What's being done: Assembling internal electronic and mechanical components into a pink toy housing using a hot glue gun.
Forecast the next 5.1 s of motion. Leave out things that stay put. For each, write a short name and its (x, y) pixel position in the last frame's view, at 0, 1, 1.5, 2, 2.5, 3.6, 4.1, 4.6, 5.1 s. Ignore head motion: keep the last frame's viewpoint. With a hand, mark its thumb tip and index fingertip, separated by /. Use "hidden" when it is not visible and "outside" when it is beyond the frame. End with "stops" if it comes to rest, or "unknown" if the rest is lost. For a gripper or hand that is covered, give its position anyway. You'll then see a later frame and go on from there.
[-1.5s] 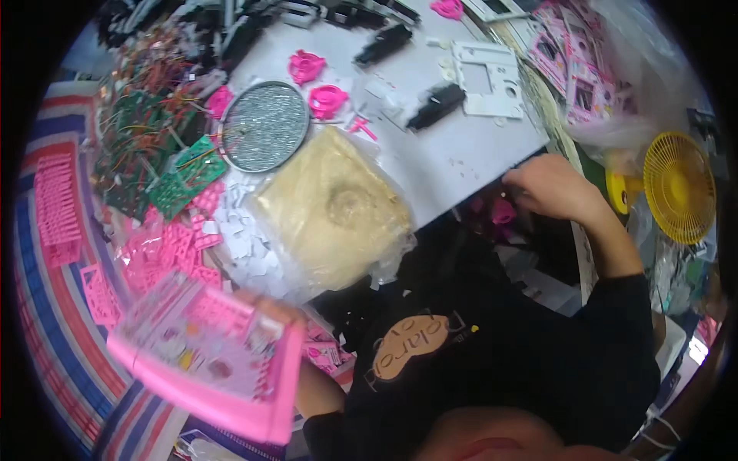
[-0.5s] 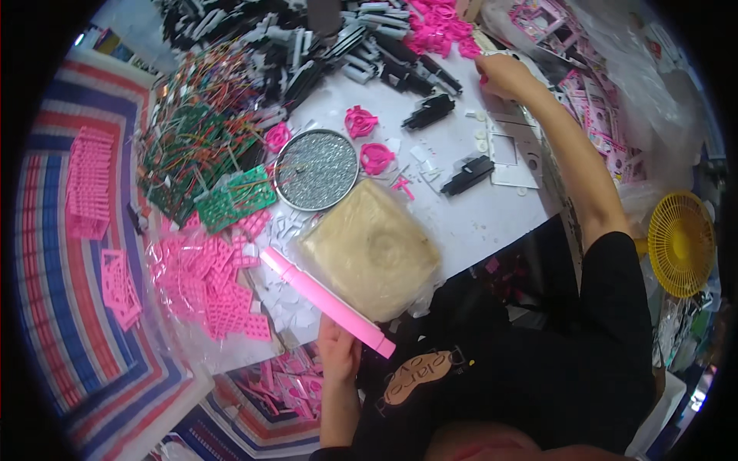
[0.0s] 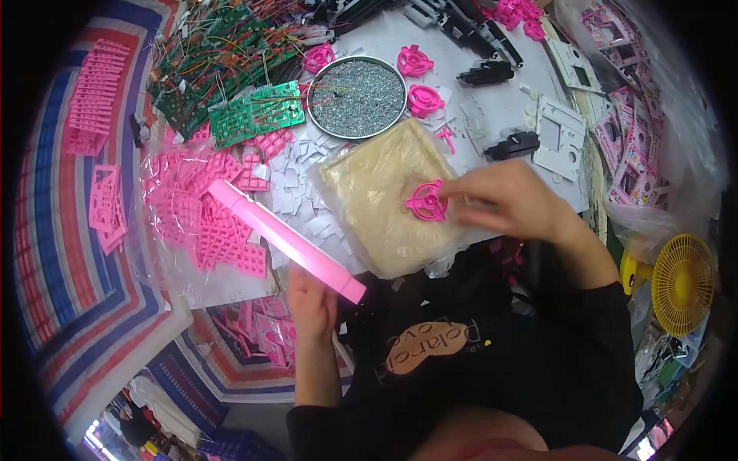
pink toy housing: (286, 240) (402, 203) (394, 198) stops
grey electric screwdriver: hidden hidden hidden hidden hidden hidden (575, 75) (591, 192) (522, 165)
left hand: (313, 268)/(310, 245) (373, 259)/(337, 211) (375, 243)/(346, 196) (445, 258)/(441, 243) (406, 238)/(407, 216) (371, 102)/(365, 97) (407, 197)/(400, 193) (426, 228)/(426, 217) (416, 225)/(420, 209)
right hand: (458, 211)/(447, 195) (457, 181)/(450, 162) (425, 169)/(422, 150) (451, 241)/(436, 227) (425, 191)/(427, 182) outside (504, 114)/(477, 61) (492, 235)/(491, 180) (421, 200)/(431, 173)

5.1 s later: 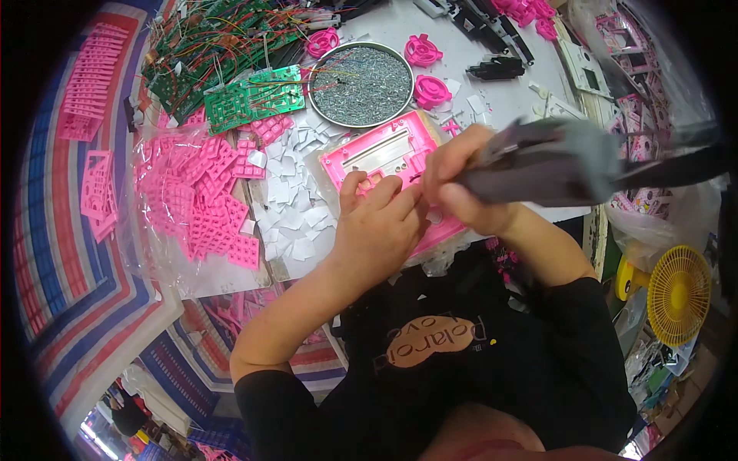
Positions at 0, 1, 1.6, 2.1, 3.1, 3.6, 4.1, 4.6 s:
grey electric screwdriver: (536, 167) (585, 5) stops
pink keypad button sheet: hidden (275, 206) (368, 204) (370, 207) (375, 216) stops
green and brown circuit board with wires: (255, 99) (255, 99) (255, 99) (255, 99) (191, 172) (299, 201) (296, 208) (290, 234)
left hand: (417, 220)/(422, 203) (273, 221)/(268, 207) (361, 241)/(361, 221) (224, 131)/(207, 128) (199, 172)/(176, 158) (310, 226)/(296, 189) (301, 219)/(293, 192) (299, 248)/(298, 204)
right hand: (428, 195)/(439, 168) (509, 117)/(548, 51) (380, 188)/(380, 167) (396, 277)/(366, 202) (338, 226)/(305, 189) (336, 179)/(326, 168) (362, 135)/(364, 142) (316, 170)/(319, 180)

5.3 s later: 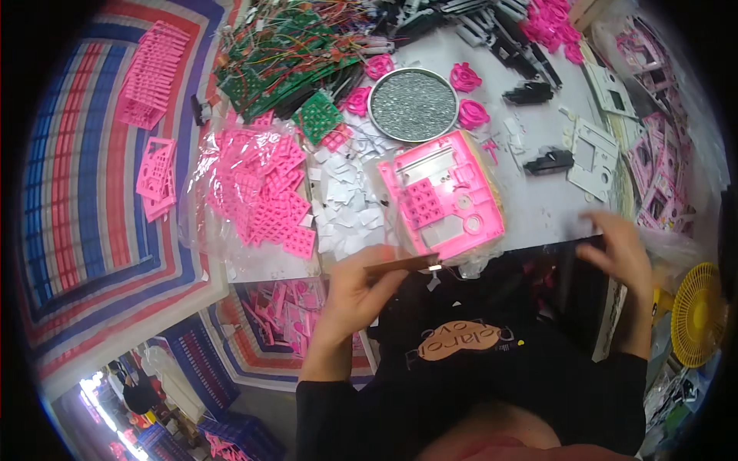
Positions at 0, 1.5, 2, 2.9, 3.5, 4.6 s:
grey electric screwdriver: outside outside outside outside hidden (522, 161)
green and brown circuit board with wires: (402, 265) (419, 207) (416, 197) (416, 202) (423, 200) (412, 200)
left hand: (398, 272)/(408, 258) (422, 256)/(418, 227) (434, 264)/(424, 228) (394, 85)/(381, 91) (429, 221)/(421, 219) (427, 230)/(422, 222)
right hand: (576, 264)/(578, 231) (417, 195)/(406, 178) (443, 245)/(422, 209) (443, 241)/(421, 209) outside (417, 218)/(415, 179)

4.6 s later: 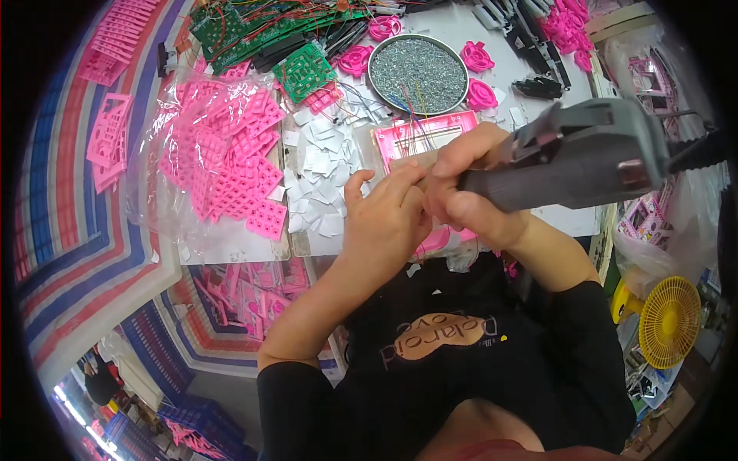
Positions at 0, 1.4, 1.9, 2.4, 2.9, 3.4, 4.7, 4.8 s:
grey electric screwdriver: (565, 161) (544, 141) (607, 161) (624, 177) (588, 122) (562, 189) (601, 204) (589, 206)
left hand: (419, 214)/(418, 204) (428, 217)/(420, 211) (445, 215)/(433, 209) (453, 212)/(443, 204) (404, 73)/(394, 60) (401, 69)/(399, 65) (424, 229)/(422, 220) (424, 227)/(419, 217)
right hand: (448, 206)/(445, 157) (426, 157)/(441, 136) (529, 205)/(510, 146) (547, 207)/(532, 145) (496, 153)/(494, 113) (452, 224)/(457, 177) (489, 264)/(480, 199) (475, 265)/(467, 199)

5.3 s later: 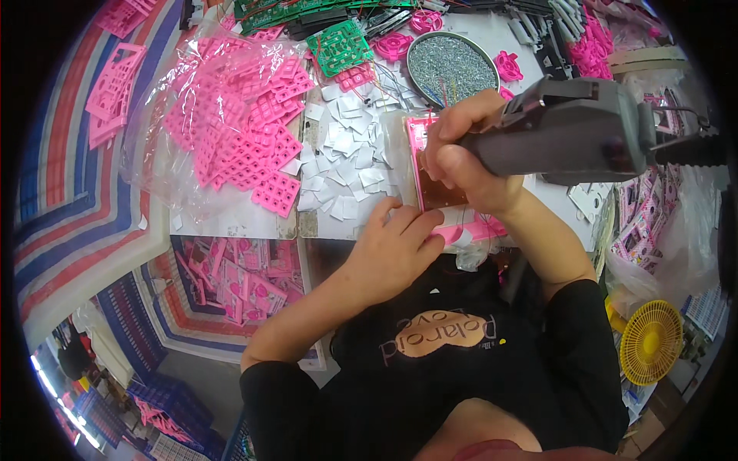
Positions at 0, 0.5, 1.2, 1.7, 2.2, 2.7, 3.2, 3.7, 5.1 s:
grey electric screwdriver: (551, 136) (570, 88) hidden hidden (561, 61) stops
left hand: (427, 259)/(437, 239) (429, 262)/(441, 248) (410, 222)/(431, 200) (435, 219)/(441, 203) (435, 215)/(435, 209) (436, 217)/(437, 212) (433, 212)/(435, 208) (443, 217)/(443, 213) (391, 193)/(385, 167)
right hand: (430, 154)/(445, 128) (457, 140)/(449, 85) (458, 224)/(456, 218) (463, 203)/(457, 188) (457, 203)/(459, 190) (457, 210)/(459, 202) (459, 208)/(465, 199) (461, 220)/(463, 202) (462, 241)/(454, 221)

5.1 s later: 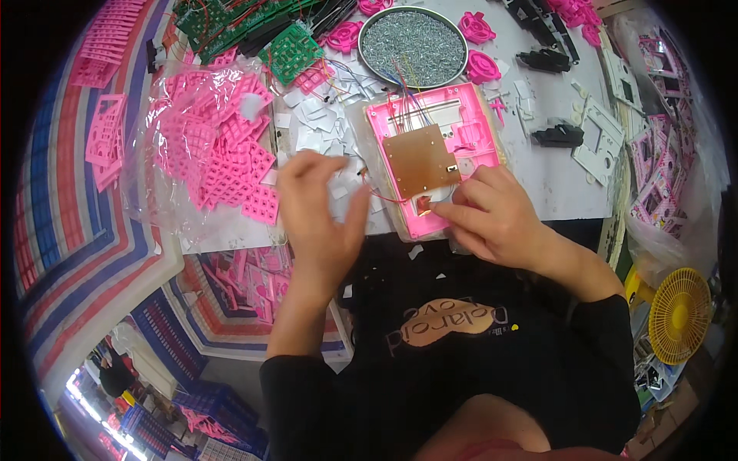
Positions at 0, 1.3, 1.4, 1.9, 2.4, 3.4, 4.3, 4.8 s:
left hand: (366, 188)/(351, 164) (453, 190)/(476, 153) (462, 198)/(462, 190) (471, 186)/(469, 158) (461, 228)/(465, 216) (442, 233)/(476, 217) (445, 235)/(478, 214) (447, 239)/(483, 214)
right hand: (453, 225)/(438, 206) (486, 195)/(483, 184) (487, 214)/(486, 204) (498, 229)/(493, 217) (492, 237)/(490, 225) (486, 222)/(494, 214) (500, 215)/(501, 200) (498, 211)/(504, 207)

